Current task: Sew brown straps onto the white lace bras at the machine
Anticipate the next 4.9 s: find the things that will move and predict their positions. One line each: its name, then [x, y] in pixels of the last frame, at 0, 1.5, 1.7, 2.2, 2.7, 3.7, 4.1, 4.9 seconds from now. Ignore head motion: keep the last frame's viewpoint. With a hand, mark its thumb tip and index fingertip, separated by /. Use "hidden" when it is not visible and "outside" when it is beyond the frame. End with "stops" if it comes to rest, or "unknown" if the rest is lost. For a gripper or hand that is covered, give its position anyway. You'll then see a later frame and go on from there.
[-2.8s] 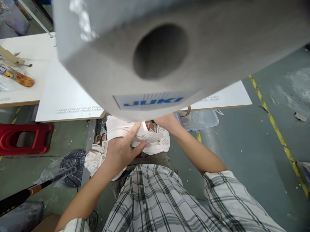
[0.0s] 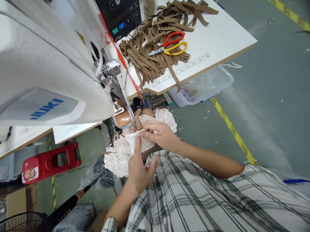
white lace bra with brown straps: [140, 137] hidden [167, 115] [153, 122] [151, 123] [155, 118] stops
white lace bra with brown straps: [118, 157] [118, 157] [118, 157] [118, 157] [120, 162] [202, 196] [166, 150] [151, 134]

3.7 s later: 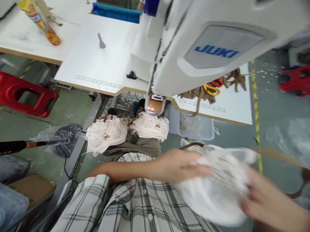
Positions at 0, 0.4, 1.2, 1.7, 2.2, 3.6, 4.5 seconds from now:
white lace bra with brown straps: [218, 184] [162, 149] [156, 130] [157, 138] [156, 139] [159, 135] [165, 133]
left hand: [213, 177]/[199, 175] [153, 147]/[152, 150] [125, 114]/[120, 108] [163, 134]/[160, 135] [154, 134]/[155, 134] [158, 126]/[160, 127] [164, 124]/[165, 121]
right hand: [234, 207]/[212, 163] [190, 131]/[187, 132] [214, 122]/[207, 124] [163, 135]/[163, 140] [164, 138]/[162, 140] [164, 131]/[159, 132] [169, 126]/[167, 131]

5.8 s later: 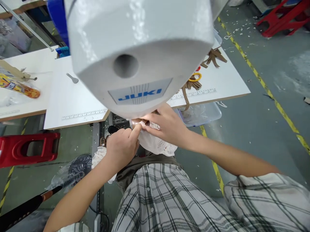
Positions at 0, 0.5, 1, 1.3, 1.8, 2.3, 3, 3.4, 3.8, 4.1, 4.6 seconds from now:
white lace bra with brown straps: [154, 142] [148, 140] [155, 136] [159, 133] [157, 132] [156, 132] [146, 136] [117, 169] [126, 159] [136, 155] [145, 153]
left hand: [134, 136]/[139, 126] [132, 133]/[139, 126] [139, 131]/[139, 122] [139, 129]/[140, 122] [139, 129]/[140, 122] [136, 130]/[139, 123] [134, 135]/[136, 136] [112, 153]/[118, 151] [118, 149]/[117, 147] [131, 145]/[133, 145] [134, 145]/[137, 146]
right hand: [145, 125]/[142, 122] [147, 130]/[148, 114] unknown

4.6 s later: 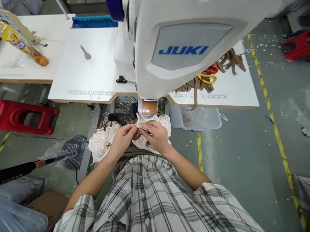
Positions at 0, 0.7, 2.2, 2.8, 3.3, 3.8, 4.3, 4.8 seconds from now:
white lace bra with brown straps: [145, 137] [163, 138] [148, 140] [148, 140] [165, 137] [158, 144] [163, 126] [160, 118]
red and yellow scissors: [207, 74] [207, 64] [158, 141] [159, 140] [212, 68] [212, 77] stops
left hand: [137, 127]/[139, 130] [147, 126]/[141, 135] [143, 125]/[142, 130] [140, 123]/[140, 129] [135, 114]/[139, 119] [149, 131]/[145, 135] [150, 119]/[149, 114] [146, 110]/[146, 106]
right hand: [140, 128]/[137, 125] [207, 64]/[209, 58] [158, 149]/[156, 136] [162, 142]/[157, 132] [216, 71]/[215, 64] [153, 156]/[148, 135] [159, 105]/[162, 107] [153, 92]/[155, 93]

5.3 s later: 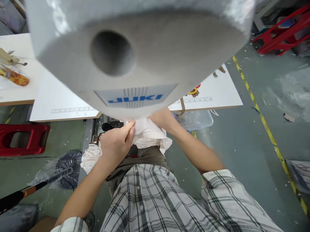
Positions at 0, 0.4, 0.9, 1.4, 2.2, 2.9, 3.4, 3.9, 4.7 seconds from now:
white lace bra with brown straps: [149, 134] [149, 134] [148, 134] [145, 135] [143, 136] [146, 146] [166, 171] [127, 160] [149, 156]
left hand: [131, 128]/[132, 122] [131, 128]/[133, 123] [129, 129]/[131, 125] [127, 129]/[129, 125] [124, 129]/[127, 125] [113, 143]/[113, 143] [157, 159]/[161, 164] [50, 127]/[43, 130] [142, 156]/[136, 158]
right hand: [140, 107]/[144, 110] [139, 107]/[141, 108] [138, 107]/[138, 108] [141, 110]/[138, 110] [142, 112]/[142, 110] [164, 144]/[166, 142] [155, 170]/[152, 171] [155, 160]/[154, 163] [139, 160]/[136, 151]

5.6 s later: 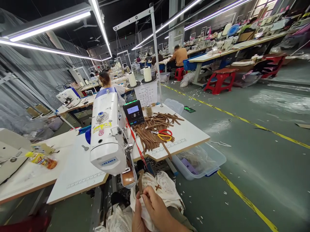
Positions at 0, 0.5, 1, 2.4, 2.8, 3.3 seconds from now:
white lace bra with brown straps: [145, 209] [140, 207] [134, 213] [137, 200] [140, 202] [140, 196]
left hand: [138, 197]/[144, 193] [141, 201]/[144, 203] [139, 201]/[138, 202] [147, 202]/[147, 198] [149, 204]/[149, 200] [145, 203]/[145, 197]
right hand: [144, 195]/[143, 199] [145, 203]/[145, 200] [154, 191]/[154, 193] [153, 207]/[149, 210] [153, 209]/[153, 213] [155, 198]/[156, 194]

